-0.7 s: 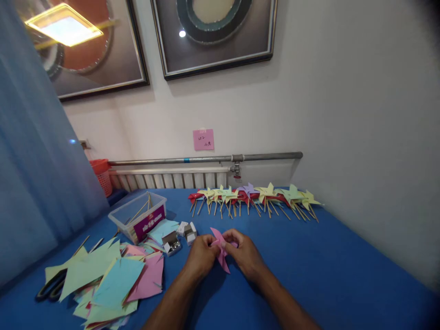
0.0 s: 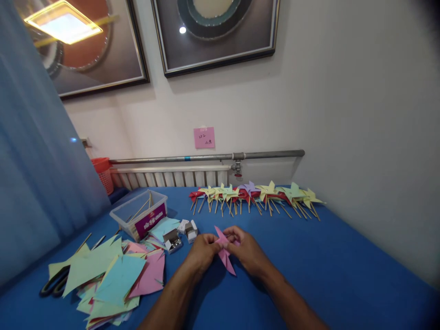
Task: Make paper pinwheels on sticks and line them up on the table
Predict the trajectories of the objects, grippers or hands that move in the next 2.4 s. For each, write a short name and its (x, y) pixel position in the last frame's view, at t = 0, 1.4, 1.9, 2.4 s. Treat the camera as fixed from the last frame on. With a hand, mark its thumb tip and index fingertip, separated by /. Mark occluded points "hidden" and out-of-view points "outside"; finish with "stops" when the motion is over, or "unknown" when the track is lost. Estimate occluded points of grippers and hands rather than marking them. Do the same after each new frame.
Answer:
pink paper pinwheel: (224, 247) (224, 239) stops
left hand: (227, 243)/(219, 248) (222, 235)/(217, 240) stops

